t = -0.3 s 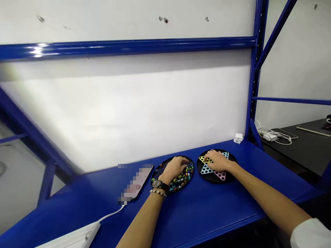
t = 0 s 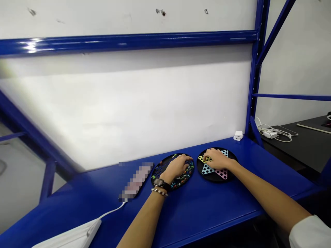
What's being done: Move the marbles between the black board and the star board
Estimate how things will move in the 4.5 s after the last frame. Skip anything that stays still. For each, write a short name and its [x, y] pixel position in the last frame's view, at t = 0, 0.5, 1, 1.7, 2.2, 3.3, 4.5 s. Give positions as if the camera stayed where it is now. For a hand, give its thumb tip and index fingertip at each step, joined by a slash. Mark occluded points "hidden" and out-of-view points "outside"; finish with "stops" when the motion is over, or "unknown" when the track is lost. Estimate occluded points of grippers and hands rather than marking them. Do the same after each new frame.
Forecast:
left hand: [187, 165]/[193, 161] [190, 165]/[192, 161] [191, 164]/[193, 163] [205, 171]/[206, 167] [189, 158]/[190, 157] [184, 177]/[190, 175] [167, 177]/[165, 181]
right hand: [208, 162]/[205, 164] [208, 162]/[205, 164] [207, 163]/[205, 165] [207, 159]/[203, 156] [205, 159]/[203, 156] [206, 161]/[203, 159] [208, 160]/[206, 161]

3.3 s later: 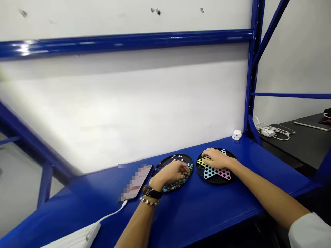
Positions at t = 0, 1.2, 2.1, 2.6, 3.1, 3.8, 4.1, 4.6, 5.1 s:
left hand: [183, 176]/[188, 173] [165, 176]/[164, 180] [158, 169]/[160, 168] [158, 167]/[159, 164] [180, 160]/[181, 159] [188, 161]/[195, 163] [173, 156]/[178, 157] [177, 176]/[178, 172] [177, 174]/[178, 171]

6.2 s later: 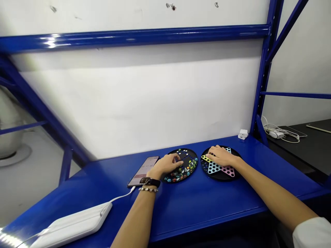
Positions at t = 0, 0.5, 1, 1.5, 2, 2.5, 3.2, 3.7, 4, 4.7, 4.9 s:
round black board with pastel star: [221, 163] [221, 163] [221, 163] [221, 163] [222, 162] [218, 166] [220, 170] stops
left hand: [181, 162]/[179, 161] [185, 167]/[182, 167] [181, 174]/[179, 174] [176, 180]/[179, 178] [177, 180]/[181, 178] [178, 178]/[181, 175] [187, 171]/[187, 173] [202, 162]/[205, 160] [182, 152]/[186, 150] [178, 162]/[183, 157] [181, 162]/[187, 158]
right hand: [206, 154]/[209, 159] [207, 153]/[209, 159] [207, 156]/[209, 159] [212, 154]/[214, 149] [210, 155]/[212, 148] [206, 162]/[206, 154] [206, 162]/[204, 156] [206, 164]/[204, 157] [206, 162]/[205, 157] [207, 156]/[209, 159] [209, 150]/[213, 158]

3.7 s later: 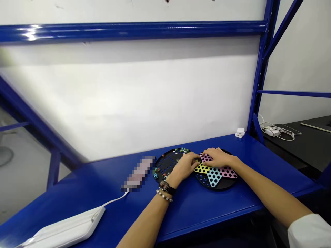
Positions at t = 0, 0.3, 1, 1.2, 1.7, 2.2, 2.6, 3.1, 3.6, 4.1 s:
left hand: [198, 161]/[202, 159] [178, 152]/[182, 149] [174, 161]/[180, 157] [177, 162]/[183, 158] [180, 161]/[186, 158] [187, 163]/[190, 162] [197, 154]/[196, 154] [185, 156]/[186, 158] [185, 154]/[187, 153] [198, 160]/[199, 160]
right hand: [203, 163]/[201, 156] [203, 161]/[201, 156] [203, 155]/[205, 158] [206, 149]/[209, 157] [205, 149]/[210, 156] [204, 150]/[209, 157] [204, 150]/[206, 156] stops

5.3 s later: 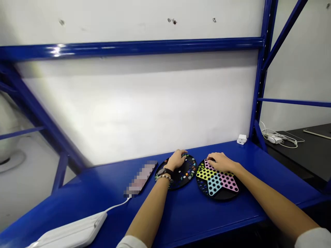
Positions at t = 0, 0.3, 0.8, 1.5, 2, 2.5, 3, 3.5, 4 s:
left hand: [185, 157]/[188, 154] [183, 159]/[186, 155] [180, 160]/[182, 159] [196, 165]/[196, 164] [197, 164]/[199, 166] [197, 168]/[199, 169] [209, 159]/[212, 159] [182, 151]/[184, 148] [168, 177]/[168, 177]
right hand: [210, 161]/[209, 165] [210, 162]/[207, 164] [210, 163]/[208, 165] [211, 159]/[209, 162] [216, 155]/[212, 158] [219, 159]/[215, 157] [217, 158]/[213, 159] [215, 159]/[213, 161] [216, 161]/[214, 161]

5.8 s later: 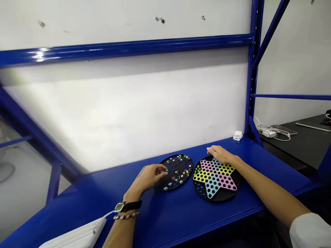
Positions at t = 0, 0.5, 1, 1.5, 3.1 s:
left hand: [168, 175]/[167, 175] [199, 155]/[202, 155] [185, 171]/[183, 173] [191, 161]/[190, 162] [153, 178]/[157, 174]
right hand: [208, 148]/[209, 156] [196, 154]/[203, 162] [209, 151]/[214, 155] [209, 154]/[209, 154] [208, 151]/[212, 156]

